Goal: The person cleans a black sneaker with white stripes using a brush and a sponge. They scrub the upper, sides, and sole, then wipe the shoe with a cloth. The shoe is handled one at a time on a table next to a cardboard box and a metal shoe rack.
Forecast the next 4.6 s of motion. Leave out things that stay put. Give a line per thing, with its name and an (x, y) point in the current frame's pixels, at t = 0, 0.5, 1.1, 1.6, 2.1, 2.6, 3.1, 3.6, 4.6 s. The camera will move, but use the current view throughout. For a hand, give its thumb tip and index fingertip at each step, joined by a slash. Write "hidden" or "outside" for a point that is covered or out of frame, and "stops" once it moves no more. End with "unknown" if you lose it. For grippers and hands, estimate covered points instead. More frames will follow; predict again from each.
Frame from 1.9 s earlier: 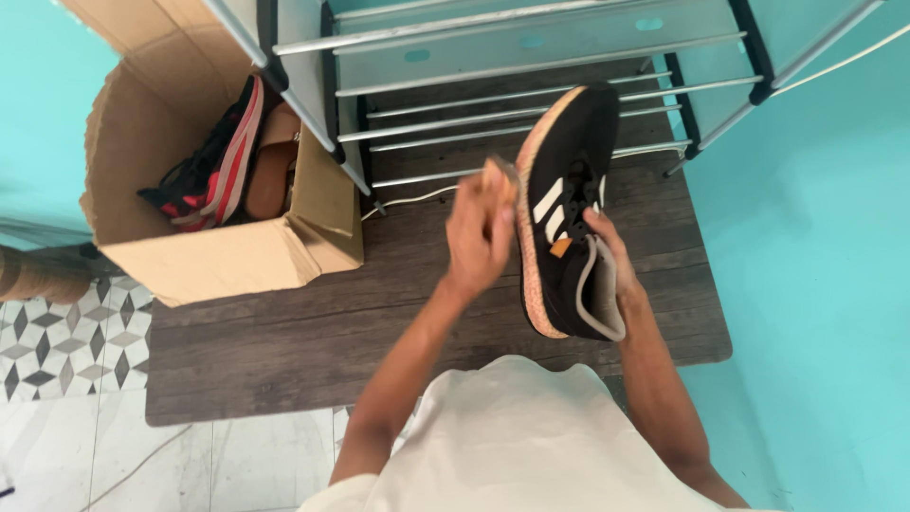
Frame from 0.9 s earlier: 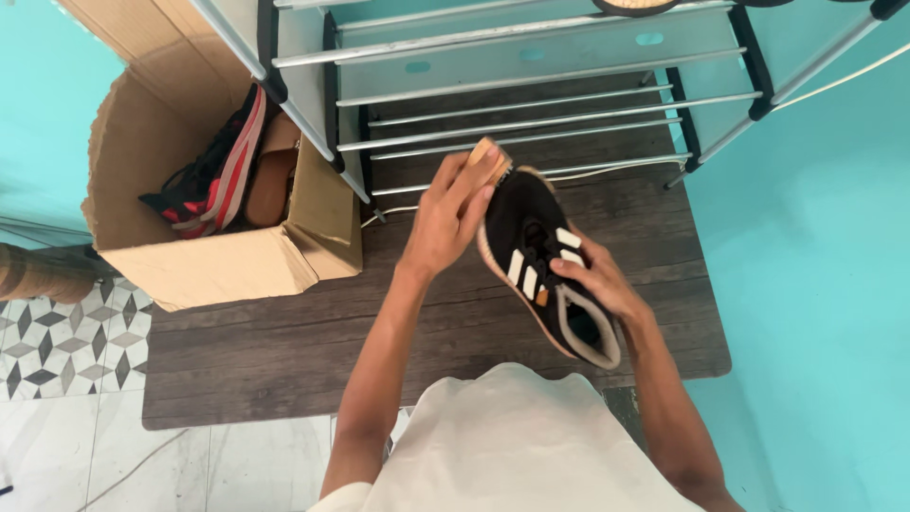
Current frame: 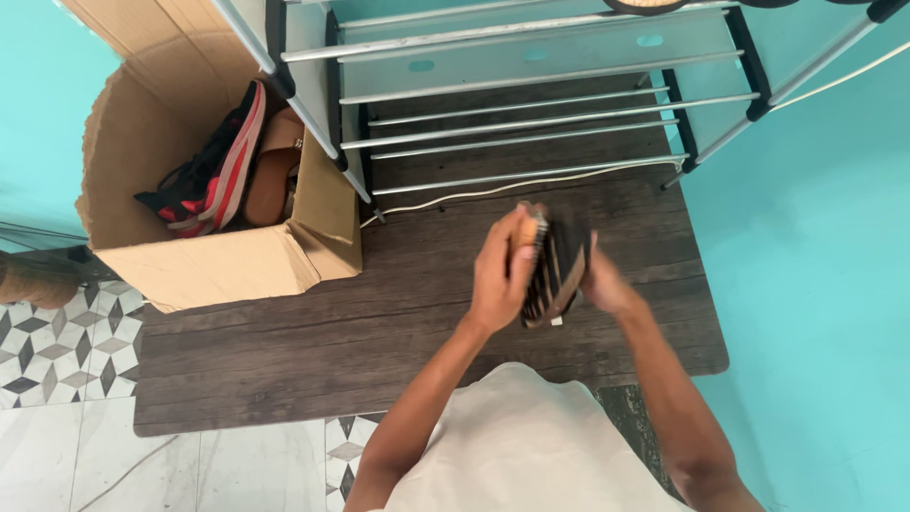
black sneaker with white stripes: (559, 267) (578, 295) (518, 255) (540, 271) (541, 254) (575, 274) (597, 280) (622, 277) (588, 277)
wooden shoe brush: (530, 239) (592, 231) (480, 180) (537, 186) (532, 157) (555, 195) (561, 207) (577, 221) (556, 185)
left hand: (526, 247)/(520, 211) (601, 261)/(612, 225) (523, 201)/(464, 119) (567, 225)/(561, 166) (544, 174)/(554, 135) (557, 203)/(571, 185) (568, 217)/(583, 199) (589, 238)/(602, 222) (573, 191)/(569, 162)
right hand: (586, 238)/(556, 225) (563, 248)/(538, 232) (510, 312)/(530, 225) (518, 281)/(533, 237) (540, 294)/(552, 249) (567, 303)/(564, 255) (584, 305)/(583, 260) (616, 304)/(587, 262) (581, 304)/(585, 263)

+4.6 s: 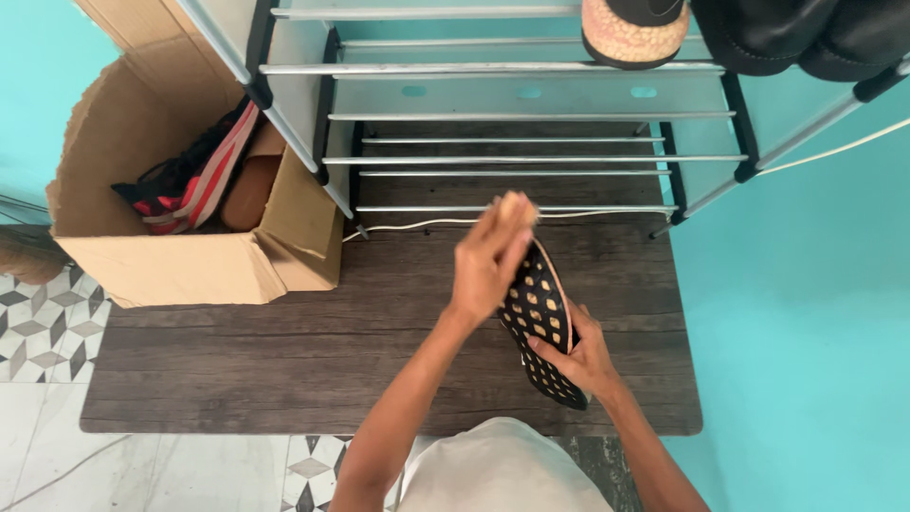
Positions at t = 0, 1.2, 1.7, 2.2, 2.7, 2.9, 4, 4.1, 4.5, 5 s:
black sneaker with white stripes: (543, 316) (502, 294) (493, 279) (459, 331) (481, 334) (495, 324) (496, 264) (482, 269) (484, 247) (491, 280)
wooden shoe brush: (513, 222) (516, 249) (498, 247) (469, 188) (506, 225) (524, 231) (523, 254) (510, 240) (504, 267) (483, 268)
left hand: (529, 230)/(528, 201) (526, 286)/(541, 263) (509, 275)/(519, 248) (482, 202)/(488, 168) (517, 250)/(532, 221) (531, 256)/(550, 230) (527, 284)/(545, 260) (524, 267)/(539, 246) (513, 295)/(530, 268) (500, 295)/(505, 264)
right hand: (533, 343)/(543, 301) (497, 302)/(505, 270) (489, 289)/(501, 252) (476, 321)/(469, 276) (532, 288)/(494, 272) (541, 276)/(504, 268) (557, 235)/(522, 210) (551, 229)/(513, 206) (547, 222)/(507, 202) (543, 239)/(495, 232)

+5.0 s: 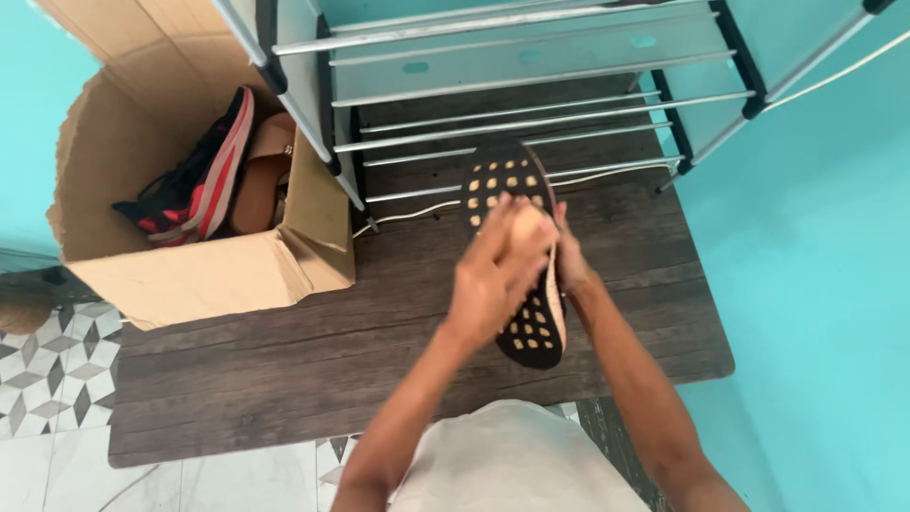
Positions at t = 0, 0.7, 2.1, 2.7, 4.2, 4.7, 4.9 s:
black sneaker with white stripes: (518, 253) (503, 249) (534, 277) (551, 271) (554, 286) (540, 272) (531, 283)
wooden shoe brush: (528, 232) (506, 223) (492, 196) (532, 205) (579, 210) (588, 265) (568, 218)
left hand: (546, 257)/(551, 224) (523, 238)/(524, 212) (501, 206)/(492, 168) (543, 226)/(538, 186) (579, 244)/(605, 212) (585, 286)/(613, 264) (569, 252)/(588, 218)
right hand: (565, 205)/(515, 205) (547, 207)/(498, 214) (555, 267)/(513, 246) (586, 252)/(535, 236) (575, 234)/(537, 227) (592, 244)/(548, 219) (581, 230)/(538, 219)

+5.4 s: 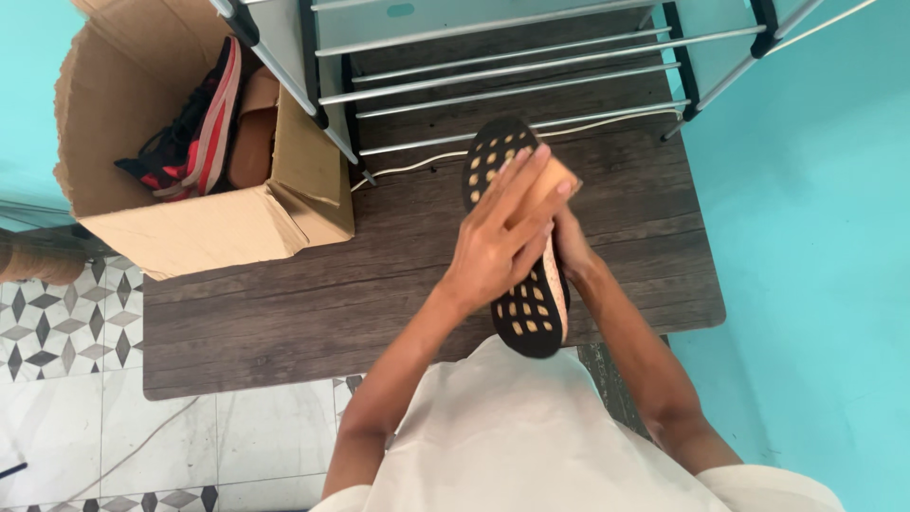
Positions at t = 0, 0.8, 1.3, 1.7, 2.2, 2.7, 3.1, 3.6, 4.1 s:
black sneaker with white stripes: (518, 239) (529, 240) (543, 213) (540, 204) (540, 196) (572, 165) (554, 193) (522, 247) (553, 227)
wooden shoe brush: (546, 191) (530, 207) (549, 225) (540, 204) (553, 205) (563, 213) (553, 192) (515, 147) (535, 212)
left hand: (548, 226)/(567, 193) (537, 231)/(553, 211) (549, 252)/(565, 230) (544, 235)/(559, 208) (553, 237)/(575, 217) (561, 235)/(586, 211) (558, 233)/(567, 199) (526, 184)/(532, 154) (543, 240)/(556, 210)
right hand: (551, 190)/(520, 184) (571, 171)/(517, 175) (594, 155)/(538, 157) (591, 144)/(525, 148) (555, 163)/(528, 171) (596, 143)/(577, 120) (605, 169)/(554, 155) (556, 207)/(514, 200) (599, 185)/(546, 181)

